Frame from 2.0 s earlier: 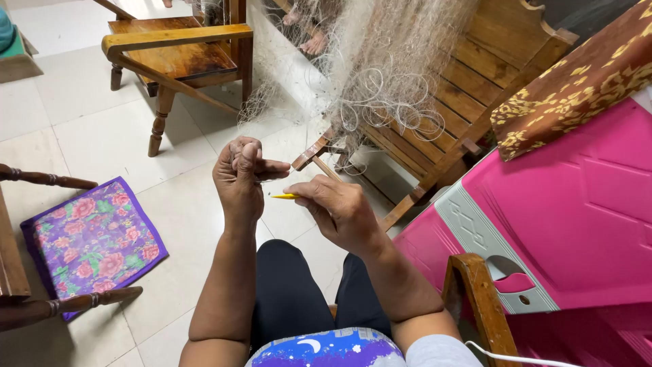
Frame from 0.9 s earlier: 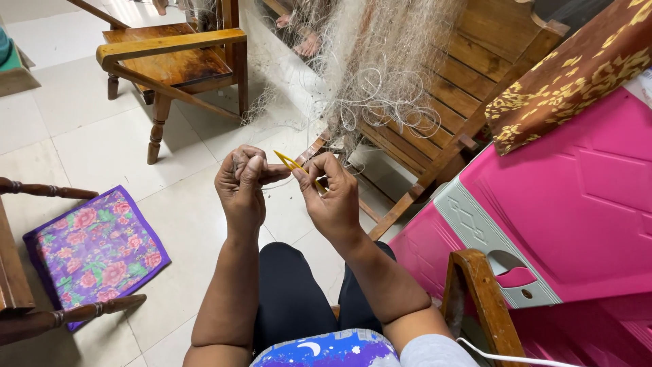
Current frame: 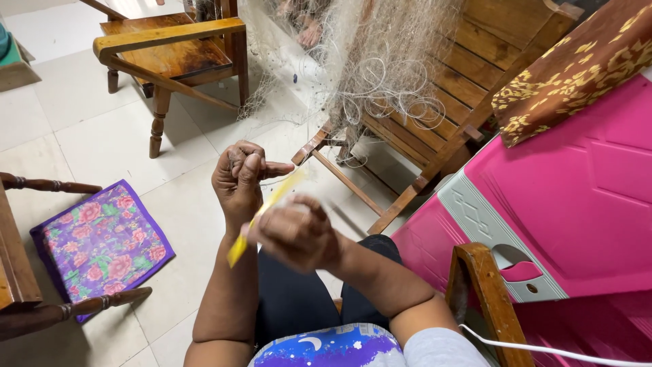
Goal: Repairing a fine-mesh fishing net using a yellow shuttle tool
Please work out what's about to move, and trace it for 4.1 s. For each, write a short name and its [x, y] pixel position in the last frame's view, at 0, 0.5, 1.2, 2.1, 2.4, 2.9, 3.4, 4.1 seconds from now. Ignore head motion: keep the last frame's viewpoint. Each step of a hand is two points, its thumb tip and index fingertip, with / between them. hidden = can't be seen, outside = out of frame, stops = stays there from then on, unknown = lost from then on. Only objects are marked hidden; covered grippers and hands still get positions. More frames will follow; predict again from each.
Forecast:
yellow netting shuttle: [265, 214] [313, 296] [317, 197] [286, 227] [294, 221] [309, 169] [317, 144] [327, 201]
left hand: [253, 156]/[244, 175] [247, 151]/[240, 170] [245, 153]/[234, 171] [260, 158]/[240, 175] [260, 158]/[240, 174] [260, 156]/[255, 155] [244, 151]/[241, 149] [255, 149]/[253, 148]
right hand: [252, 233]/[248, 233] [313, 291]/[308, 285] [301, 195]/[291, 195] [271, 216]/[264, 219] [275, 210]/[268, 211] [287, 176]/[279, 150] [295, 140]/[281, 141] [334, 186]/[322, 190]

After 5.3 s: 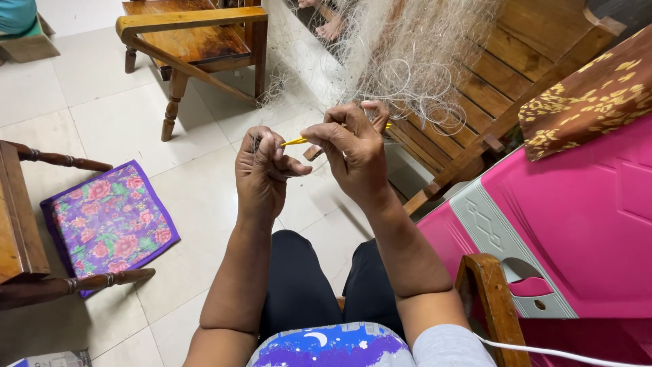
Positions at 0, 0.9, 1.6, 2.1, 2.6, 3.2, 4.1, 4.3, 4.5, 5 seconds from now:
yellow netting shuttle: [331, 136] [270, 252] [339, 213] [351, 186] [376, 165] [372, 165] [333, 190] [341, 187] [351, 183] [307, 213]
fine-mesh fishing net: [392, 59] [394, 64] [400, 64] [401, 66] [403, 72] [403, 71] [409, 75] [409, 74] [405, 75] [406, 69]
left hand: [266, 139]/[272, 140] [283, 145]/[287, 149] [285, 147]/[283, 143] [281, 147]/[280, 141] [283, 151]/[282, 145] [285, 153]/[283, 146] [298, 178]/[295, 160] [289, 190]/[291, 166] [268, 198]/[278, 175] [268, 192]/[269, 177]
right hand: [309, 134]/[305, 134] [255, 288]/[253, 284] [315, 210]/[310, 201] [355, 185]/[349, 153] [357, 163]/[344, 158] [349, 161]/[338, 162] [307, 199]/[297, 199] [304, 197]/[290, 199] [321, 189]/[306, 191] [287, 260]/[273, 252]

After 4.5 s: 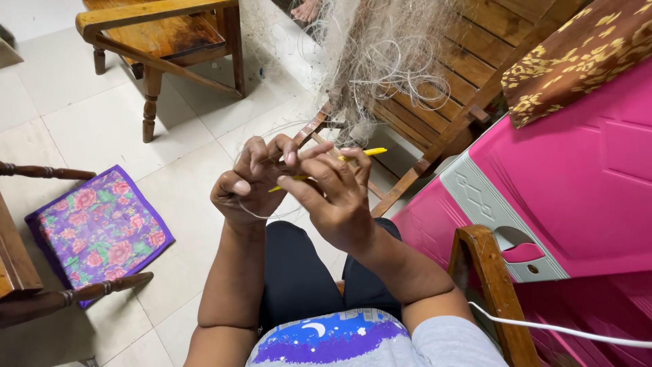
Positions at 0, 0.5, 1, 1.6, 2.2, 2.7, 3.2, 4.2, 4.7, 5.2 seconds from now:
yellow netting shuttle: [326, 167] [283, 203] [262, 236] [266, 240] [235, 285] [243, 292] [302, 208] [311, 104] [301, 133] [344, 202]
fine-mesh fishing net: [372, 47] [373, 41] [373, 38] [367, 31] [372, 39] [365, 35] [363, 34] [357, 39] stops
left hand: [242, 192]/[250, 167] [242, 185]/[241, 169] [233, 176]/[229, 161] [245, 175]/[239, 162] [260, 153]/[257, 172] [281, 162]/[277, 159] [273, 155]/[275, 150] [257, 147]/[260, 143] [266, 150]/[264, 150] [264, 150]/[261, 152]
right hand: [296, 177]/[280, 180] [265, 253]/[250, 247] [252, 282]/[241, 284] [274, 265]/[254, 267] [233, 343]/[216, 339] [238, 347]/[224, 342] [263, 263]/[249, 258] [291, 125]/[279, 134] [278, 151]/[259, 161] [291, 211]/[300, 210]

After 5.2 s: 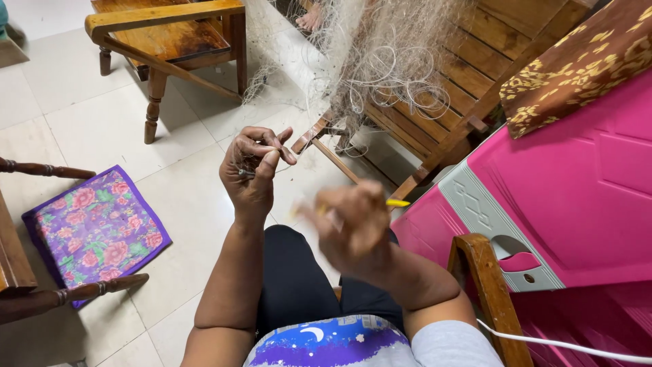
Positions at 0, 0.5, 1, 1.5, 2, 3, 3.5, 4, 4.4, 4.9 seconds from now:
yellow netting shuttle: [351, 206] [342, 205] [344, 215] [348, 217] [350, 212] [327, 234] [327, 234] [322, 241] stops
left hand: [274, 153]/[271, 155] [278, 154]/[280, 149] [258, 155]/[263, 149] [253, 154]/[258, 148] [240, 150]/[245, 139] [276, 172]/[252, 150] [272, 171]/[248, 152] [272, 178]/[245, 158] [272, 174]/[246, 156] [268, 173]/[247, 155]
right hand: [300, 213]/[308, 213] [293, 195]/[284, 186] [302, 207]/[290, 200] [305, 215]/[300, 213] [309, 207]/[305, 209] [298, 239]/[277, 218] [298, 245]/[276, 218] [295, 250]/[271, 222] [298, 249]/[275, 222] [301, 248]/[278, 221]

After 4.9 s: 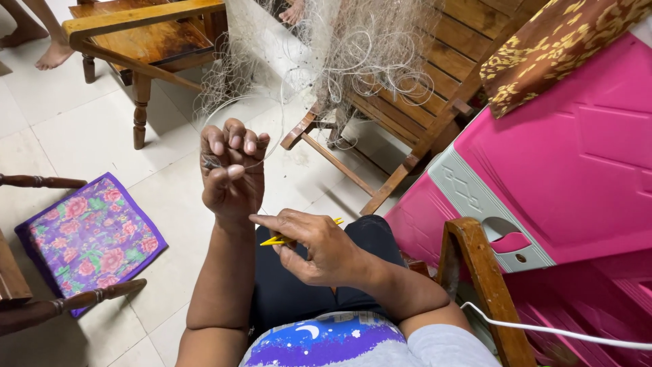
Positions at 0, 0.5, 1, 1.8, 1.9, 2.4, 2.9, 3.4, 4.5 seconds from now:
yellow netting shuttle: [300, 233] [306, 241] [330, 192] [311, 137] [303, 144] [263, 222] [250, 281] [304, 245] [309, 168]
fine-mesh fishing net: [346, 44] [354, 44] [345, 50] [346, 48] [347, 47] [354, 50] [359, 54] [357, 50] [358, 47]
left hand: [240, 169]/[217, 152] [262, 167]/[232, 154] [267, 158]/[240, 161] [265, 160]/[244, 162] [266, 161]/[247, 162] [275, 166]/[254, 162] [277, 161]/[253, 159] [270, 163]/[235, 155] [271, 165]/[236, 152]
right hand: [276, 242]/[250, 217] [282, 252]/[256, 223] [338, 197]/[315, 178] [284, 161]/[287, 150] [277, 167]/[279, 154] [246, 250]/[233, 252] [231, 326]/[227, 330] [311, 250]/[294, 241] [288, 148]/[283, 140]

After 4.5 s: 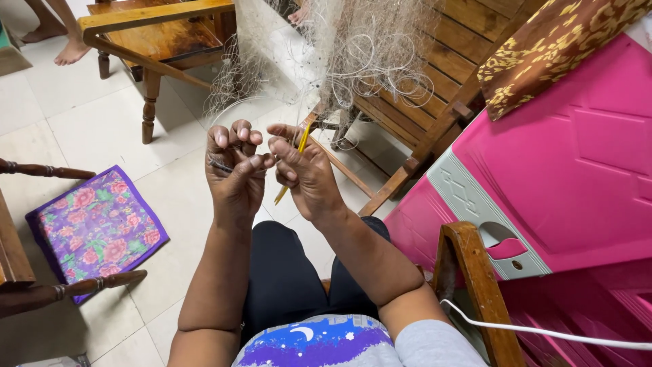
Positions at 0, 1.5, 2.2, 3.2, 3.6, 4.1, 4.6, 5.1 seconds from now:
yellow netting shuttle: [295, 163] [287, 249] [273, 244] [256, 254] [310, 190] [320, 100] [297, 109] [314, 114]
fine-mesh fishing net: [345, 45] [344, 47] [341, 47] [336, 49] [335, 44] [332, 37] [333, 38] [339, 38]
left hand: [258, 158]/[224, 145] [257, 151]/[228, 147] [272, 153]/[236, 150] [267, 160]/[226, 148] [242, 142]/[224, 142] [245, 140]/[227, 139] [248, 139]/[236, 137] [265, 128]/[253, 126]
right hand: [274, 142]/[271, 134] [256, 232]/[243, 231] [240, 237]/[219, 227] [219, 265]/[201, 239] [275, 211]/[259, 187] [275, 125]/[288, 113] [267, 139]/[277, 130] [279, 152]/[267, 136]

